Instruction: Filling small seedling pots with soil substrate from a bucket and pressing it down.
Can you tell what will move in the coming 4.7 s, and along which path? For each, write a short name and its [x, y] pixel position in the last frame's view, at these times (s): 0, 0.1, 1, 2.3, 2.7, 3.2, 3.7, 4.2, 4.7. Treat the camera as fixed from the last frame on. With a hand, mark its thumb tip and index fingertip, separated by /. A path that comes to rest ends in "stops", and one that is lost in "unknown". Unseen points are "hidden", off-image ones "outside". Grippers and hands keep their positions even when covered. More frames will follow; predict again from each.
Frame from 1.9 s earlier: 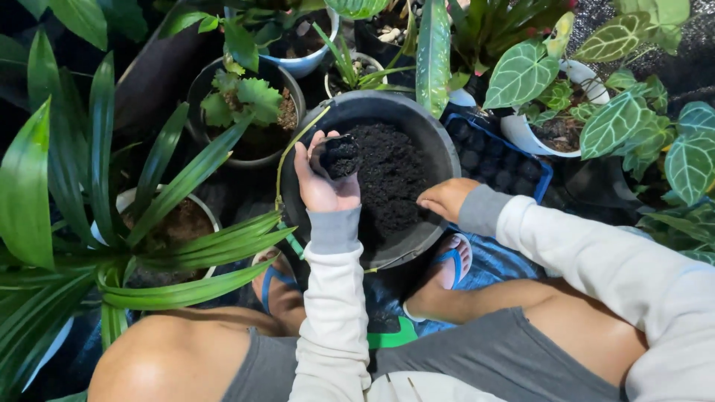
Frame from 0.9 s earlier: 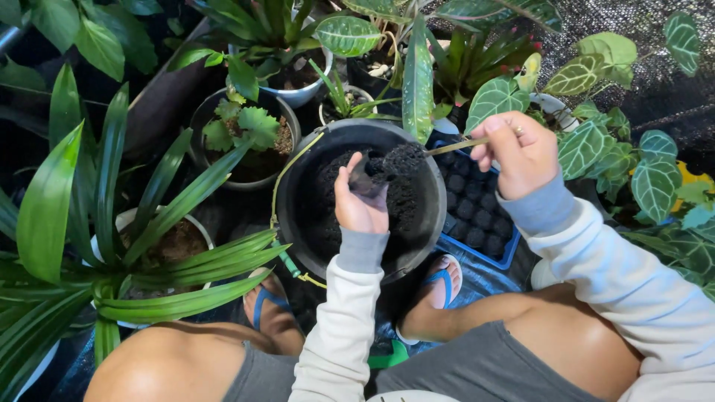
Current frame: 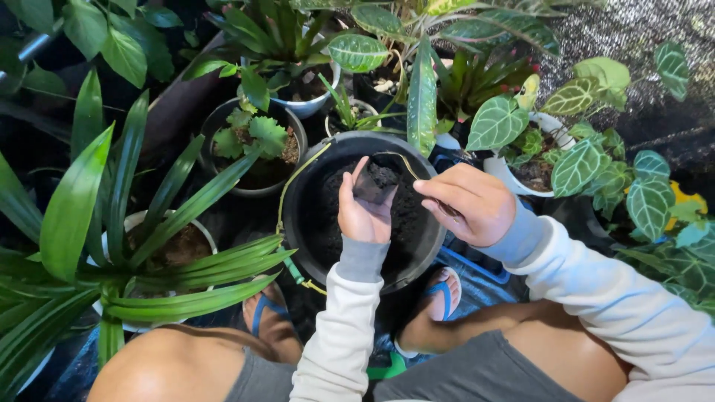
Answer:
small black seedling pot: [375, 185] [376, 182] [371, 185] [360, 177] [366, 177] [362, 180] [350, 184] [370, 187] [352, 185]
metal spoon: [411, 171] [407, 166] [401, 194] [436, 158] [413, 206] [421, 192] [430, 177] [407, 168] [434, 145]
left hand: [343, 171]/[363, 154] [343, 169]/[364, 152] [339, 176]/[360, 158] [330, 187]/[335, 152] [334, 181]/[348, 150] [324, 174]/[344, 155] [320, 173]/[335, 161] [341, 174]/[357, 164] [322, 172]/[340, 170]
right hand: [427, 199]/[418, 185] [428, 196]/[417, 182] [428, 239]/[416, 220] [459, 185]/[447, 176] [419, 216]/[426, 216] [414, 225]/[417, 231] [458, 160]/[452, 160] [442, 187]/[429, 177] [462, 169]/[449, 158]

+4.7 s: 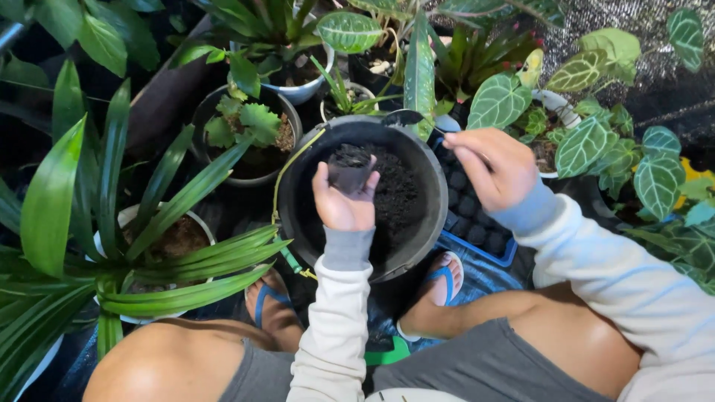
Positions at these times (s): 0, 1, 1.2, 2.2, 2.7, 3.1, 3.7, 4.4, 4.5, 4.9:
small black seedling pot: [349, 171] [330, 166] [336, 169] [360, 169] [362, 173] [335, 175] [350, 181] [398, 186] [401, 187] [454, 182]
metal spoon: [430, 126] [409, 199] [417, 171] [405, 156] [463, 109] [419, 179] hidden hidden hidden hidden
left hand: [317, 158]/[336, 155] [297, 161]/[313, 158] [306, 156]/[318, 147] [328, 157]/[346, 152] [333, 160]/[351, 149] [298, 168]/[334, 157] [316, 169]/[349, 151] [361, 161]/[386, 167] [362, 163]/[388, 166] [370, 162]/[407, 154]
right hand: [460, 150]/[446, 139] [419, 185]/[415, 190] [443, 156]/[435, 155] [443, 187]/[429, 174] [503, 150]/[485, 133] [434, 186]/[432, 186] [425, 213]/[415, 195] [408, 221]/[410, 118] [406, 236]/[398, 126] [428, 218]/[469, 107]

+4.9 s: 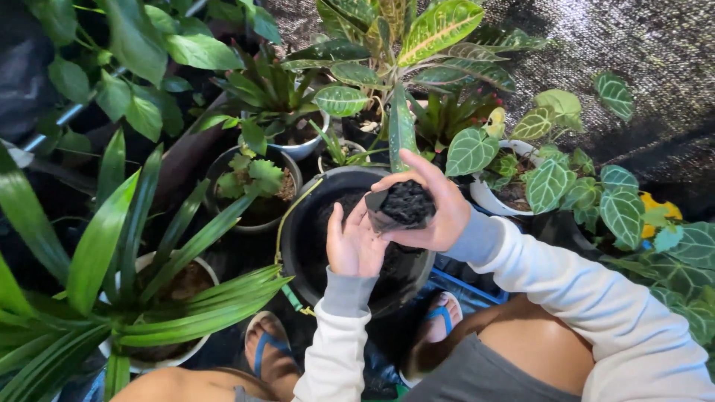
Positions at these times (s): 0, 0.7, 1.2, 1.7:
small black seedling pot: [400, 208] [397, 213] [380, 221] [394, 212]
left hand: [338, 199]/[371, 191] [344, 201]/[378, 199] [353, 197]/[377, 198] [336, 200]/[368, 191]
right hand: [383, 242]/[403, 146] [384, 240]/[406, 157] [375, 246]/[377, 168] [382, 247]/[383, 187]

